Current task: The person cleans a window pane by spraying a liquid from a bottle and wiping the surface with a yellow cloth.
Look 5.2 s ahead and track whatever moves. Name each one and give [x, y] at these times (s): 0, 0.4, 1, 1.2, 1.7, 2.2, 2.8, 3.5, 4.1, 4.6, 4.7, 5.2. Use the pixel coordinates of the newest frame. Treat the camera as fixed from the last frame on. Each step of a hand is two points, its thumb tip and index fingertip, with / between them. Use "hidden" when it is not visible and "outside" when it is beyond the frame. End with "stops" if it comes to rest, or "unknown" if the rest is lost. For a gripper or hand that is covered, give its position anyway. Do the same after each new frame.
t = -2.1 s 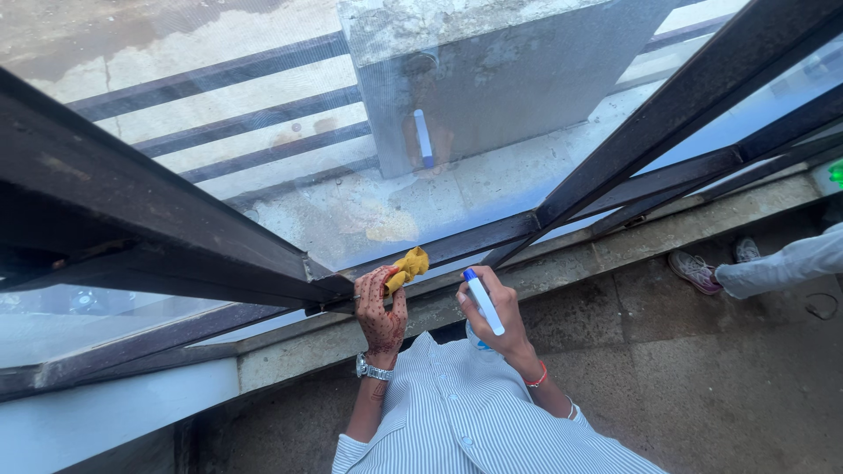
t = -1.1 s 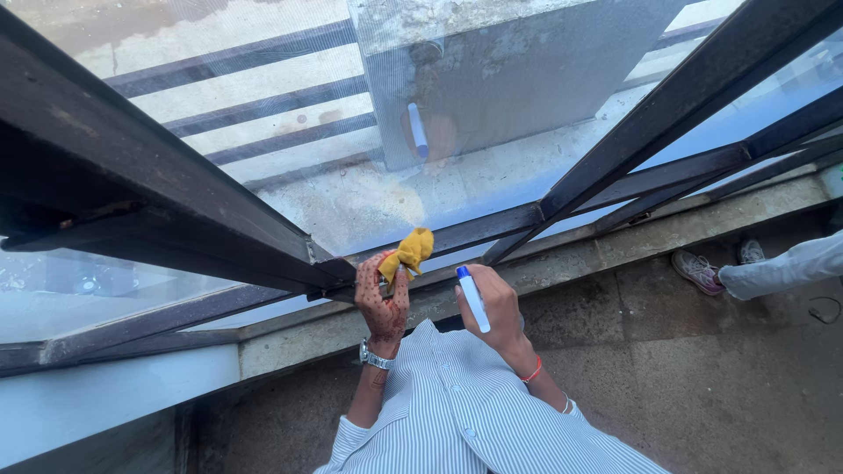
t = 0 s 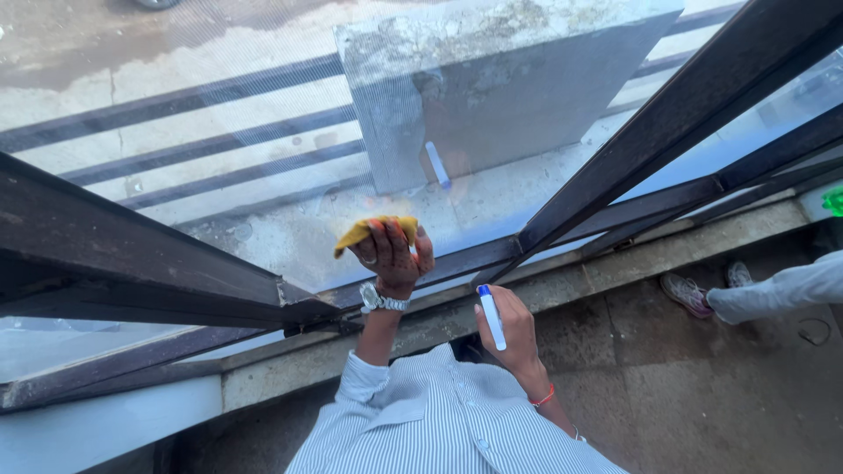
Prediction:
yellow cloth: [375, 230] [402, 243] [362, 271] [354, 275] [365, 275] [379, 263] [422, 249] [413, 259] [393, 285] [287, 303] [255, 276] [255, 272]
clear spray bottle with white and blue nozzle: [491, 320] [494, 323] [538, 336] [551, 333] [548, 323] [548, 312] [552, 304] [550, 299] [523, 303] [495, 295] [488, 289] [479, 289]
left hand: [417, 235]/[389, 219] [441, 244]/[417, 237] [398, 265]/[362, 267] [389, 269]/[340, 275] [401, 275]/[353, 271] [427, 264]/[373, 256] [456, 256]/[428, 239] [431, 267]/[416, 255] [405, 294]/[387, 284] [326, 294]/[293, 295] [306, 266]/[261, 270] [318, 251]/[256, 258]
right hand: [478, 307]/[483, 288] [481, 309]/[485, 291] [522, 320]/[524, 303] [534, 319]/[533, 301] [530, 311]/[526, 295] [529, 302]/[524, 286] [531, 289]/[528, 268] [531, 286]/[529, 278] [514, 290]/[512, 288] [484, 265]/[482, 254] [477, 261]/[475, 250] [473, 262]/[470, 251]

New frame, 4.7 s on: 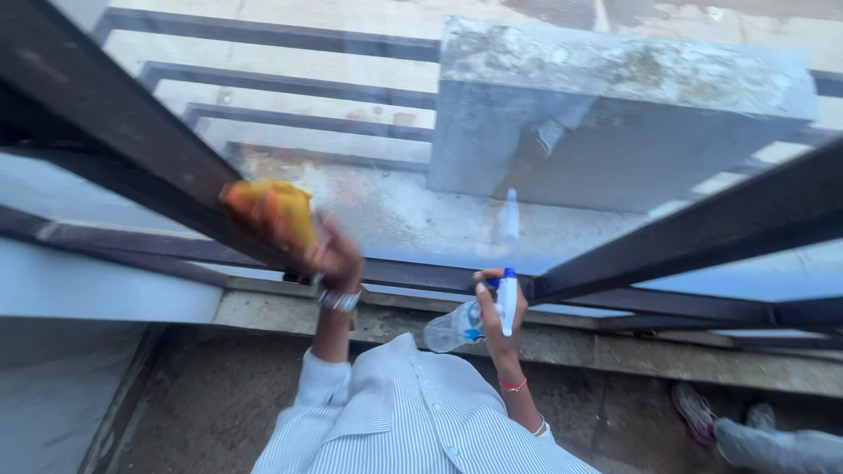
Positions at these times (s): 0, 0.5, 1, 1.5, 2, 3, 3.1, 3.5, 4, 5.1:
yellow cloth: [273, 211] [275, 207] [315, 232] [342, 246] stops
clear spray bottle with white and blue nozzle: [479, 319] [472, 316] [459, 314] [457, 315] [461, 313] [452, 314] [446, 314] [449, 309] [477, 310] [465, 301]
left hand: [321, 222]/[281, 207] [338, 213]/[280, 195] [369, 235]/[320, 217] [391, 250]/[350, 237] [391, 250]/[349, 237] [395, 253]/[351, 241] [396, 253]/[352, 242] [394, 254]/[351, 243] [395, 256]/[349, 244] [387, 274]/[347, 239]
right hand: [481, 288]/[484, 278] [477, 288]/[479, 277] [467, 285]/[471, 275] [456, 295]/[453, 292] [457, 294]/[454, 294] [441, 294]/[441, 283] [427, 297]/[431, 282] [436, 292]/[446, 280] [500, 278]/[495, 285] [462, 266]/[466, 267]

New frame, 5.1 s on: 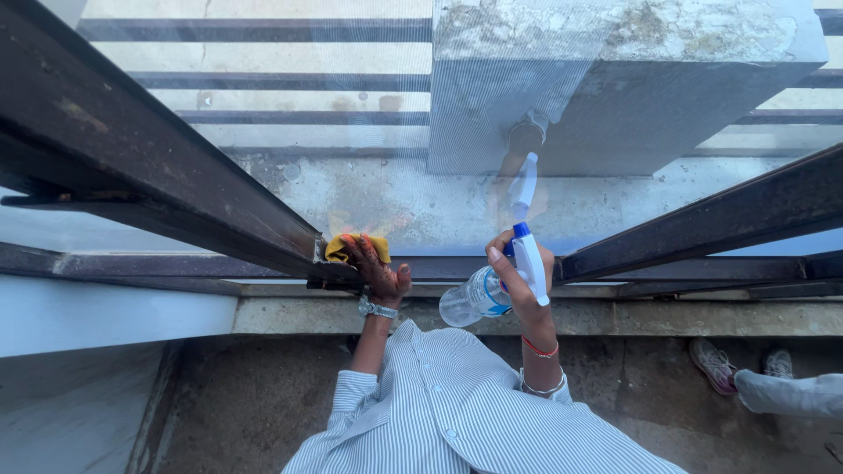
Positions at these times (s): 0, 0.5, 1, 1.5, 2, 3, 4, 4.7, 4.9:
yellow cloth: [356, 248] [451, 234] [462, 238] [462, 239] [458, 236] [445, 246] [448, 244] [403, 189] [410, 209]
clear spray bottle with white and blue nozzle: [498, 288] [495, 293] [501, 300] [500, 296] [499, 295] [504, 298] [515, 294] [504, 291] [502, 294]
left hand: [408, 267]/[363, 236] [487, 265]/[494, 236] [495, 265]/[506, 240] [490, 263]/[504, 236] [495, 258]/[504, 233] [476, 264]/[484, 245] [480, 260]/[486, 238] [493, 219]/[459, 184] [489, 227]/[458, 201]
right hand: [491, 254]/[495, 254] [488, 253]/[492, 255] [492, 274]/[489, 259] [493, 277]/[492, 264] [491, 272]/[487, 261] [488, 285]/[488, 277] [495, 283]/[493, 274] [498, 268]/[497, 269] [494, 269]/[491, 267]

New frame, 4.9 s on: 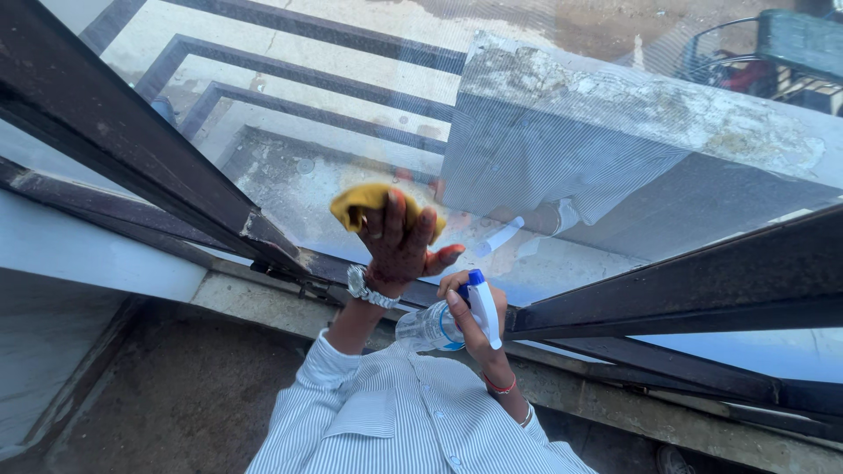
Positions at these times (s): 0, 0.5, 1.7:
yellow cloth: [379, 208] [389, 251] [501, 274]
clear spray bottle with white and blue nozzle: [450, 324] [449, 323] [474, 333]
left hand: [458, 251]/[428, 213] [429, 264]/[414, 247] [447, 352]/[422, 267]
right hand: [449, 295]/[449, 293] [445, 295]/[447, 290] [467, 314]/[504, 280]

